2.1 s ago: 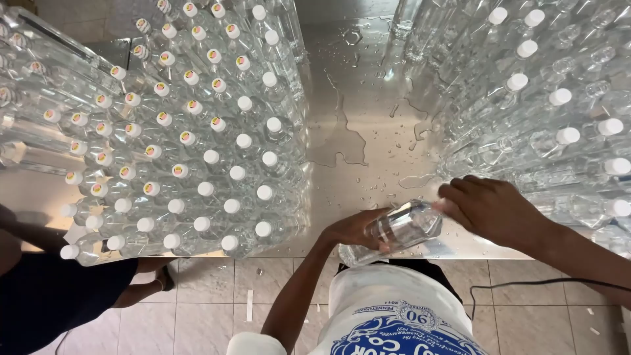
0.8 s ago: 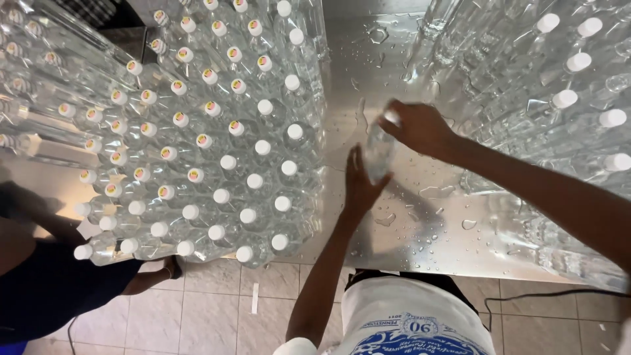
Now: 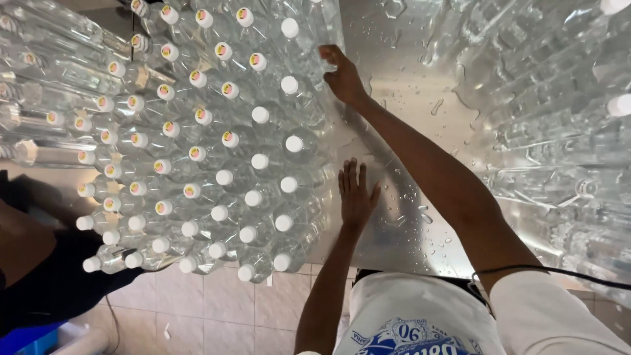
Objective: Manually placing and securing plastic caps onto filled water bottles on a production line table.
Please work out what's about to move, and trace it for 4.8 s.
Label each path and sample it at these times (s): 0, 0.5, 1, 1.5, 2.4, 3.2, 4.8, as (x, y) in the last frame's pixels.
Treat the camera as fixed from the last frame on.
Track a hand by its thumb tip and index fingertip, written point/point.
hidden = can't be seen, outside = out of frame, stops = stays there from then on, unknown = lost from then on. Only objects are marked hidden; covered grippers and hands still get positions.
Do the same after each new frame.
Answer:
clear water bottle with white cap: (321, 84) (332, 38) stops
clear water bottle with white cap: hidden (486, 7) (457, 105) (419, 233) (415, 272) (416, 268) (331, 90)
left hand: (381, 182)/(364, 163) (378, 184)/(361, 165) (378, 183)/(363, 164) (426, 249)/(423, 187) (414, 278)/(435, 235) (419, 294)/(432, 241) (394, 252)/(379, 227)
right hand: (330, 73)/(322, 48) (382, 31)/(374, 24) unknown

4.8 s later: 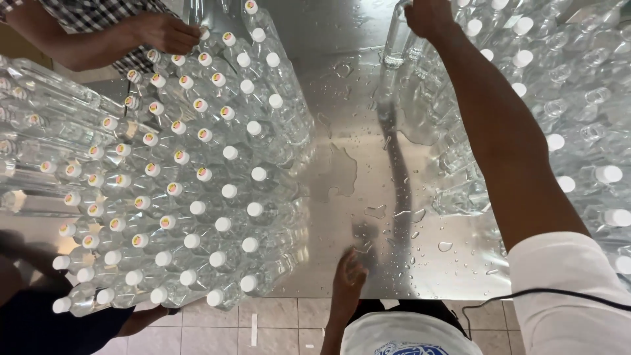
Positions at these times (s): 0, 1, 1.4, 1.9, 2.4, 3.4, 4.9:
clear water bottle with white cap: (398, 35) (370, 247) (369, 262) (369, 287) (380, 262) (329, 46) hidden
left hand: (366, 270)/(352, 249) (371, 248)/(387, 235) (373, 274)/(385, 247) (368, 303)/(393, 269) (384, 288)/(375, 244) (366, 222)/(329, 187) (359, 222)/(325, 186)
right hand: (403, 5)/outside (398, 186)/(394, 175) (382, 204)/(379, 198) (406, 250)/(408, 227) (428, 233)/(433, 233) (312, 23)/(319, 15) unknown

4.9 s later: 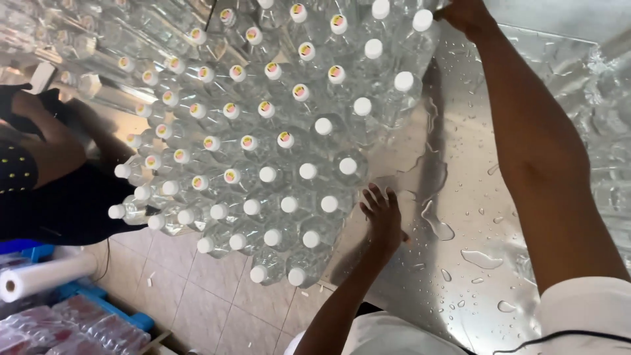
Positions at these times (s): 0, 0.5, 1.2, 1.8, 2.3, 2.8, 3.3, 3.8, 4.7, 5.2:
clear water bottle with white cap: hidden hidden (533, 86) (439, 284) (431, 260) (436, 288) (438, 321) (439, 324) (476, 103) (443, 55)
left hand: (408, 241)/(387, 189) (403, 234)/(387, 183) (412, 241)/(387, 189) (440, 334)/(432, 247) (443, 291)/(439, 264) (438, 318)/(440, 279) outside/(454, 313) outside/(451, 319) (399, 251)/(387, 212) (391, 247)/(383, 214)

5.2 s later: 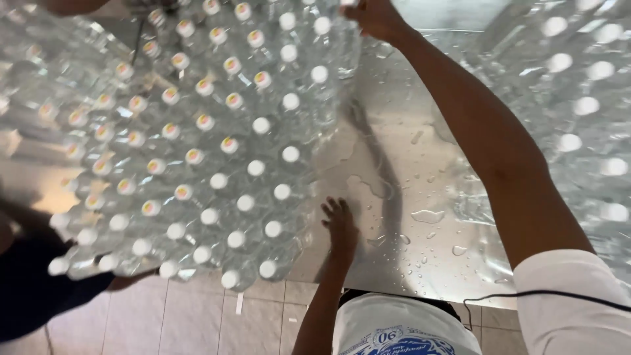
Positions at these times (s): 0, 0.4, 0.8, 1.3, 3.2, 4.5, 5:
clear water bottle with white cap: hidden (488, 61) (424, 116) (382, 231) (391, 278) (348, 93) (348, 93)
left hand: (355, 228)/(340, 199) (356, 233)/(337, 201) (367, 227)/(343, 191) (400, 243)/(396, 216) (396, 301)/(408, 259) (355, 263)/(341, 240) (387, 242)/(371, 210)
right hand: (342, 10)/(358, 18) (520, 22)/(554, 23) (431, 100)/(443, 90) (422, 180)/(416, 170) (435, 255)/(453, 275) unknown

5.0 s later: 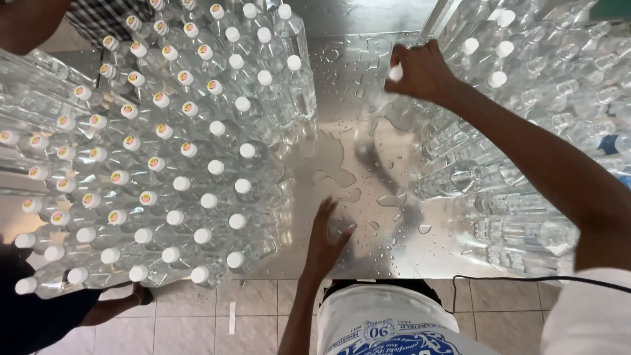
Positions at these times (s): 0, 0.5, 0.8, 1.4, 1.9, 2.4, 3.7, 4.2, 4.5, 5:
clear water bottle with white cap: (383, 101) (358, 236) (353, 238) (357, 249) (366, 258) (368, 272) (347, 173) (331, 114) (321, 80) (306, 23)
left hand: (351, 228)/(334, 201) (364, 236)/(368, 218) (359, 235)/(363, 228) (359, 260)/(372, 239) (364, 274)/(375, 243) (364, 288)/(382, 253) (363, 200)/(324, 161) (342, 213)/(309, 178) (339, 214)/(305, 180) (341, 216)/(305, 182)
right hand: (384, 84)/(392, 66) (373, 178)/(371, 175) (394, 200)/(389, 193) (386, 195)/(382, 193) (417, 222)/(410, 210) (420, 231)/(445, 258) (345, 150)/(353, 143) unknown

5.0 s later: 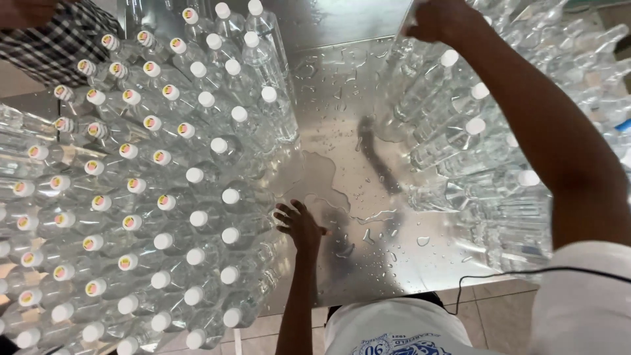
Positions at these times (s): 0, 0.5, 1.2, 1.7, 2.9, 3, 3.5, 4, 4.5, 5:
clear water bottle with white cap: (399, 71) (385, 148) (345, 270) (357, 278) (373, 299) (376, 288) (345, 225) (296, 165) hidden hidden
clear water bottle with white cap: hidden hidden (444, 173) (444, 173) (444, 173) (444, 173) (444, 173) (444, 173) (479, 198) (436, 290)
left hand: (332, 231)/(291, 201) (334, 222)/(296, 192) (354, 260)/(354, 248) (369, 290)/(368, 256) (377, 318)/(377, 277) (387, 318)/(382, 270) (357, 244)/(331, 201) (277, 178)/(276, 179) (394, 226)/(386, 212) (418, 320)/(415, 251)
right hand: (405, 33)/(431, 32) (385, 126)/(395, 110) (372, 213)/(366, 202) (379, 220)/(391, 225) (424, 259)/(425, 276) (420, 257)/(427, 278) (351, 212)/(358, 201) (340, 197)/(338, 188) (501, 175)/(515, 177) (446, 279)/(456, 270)

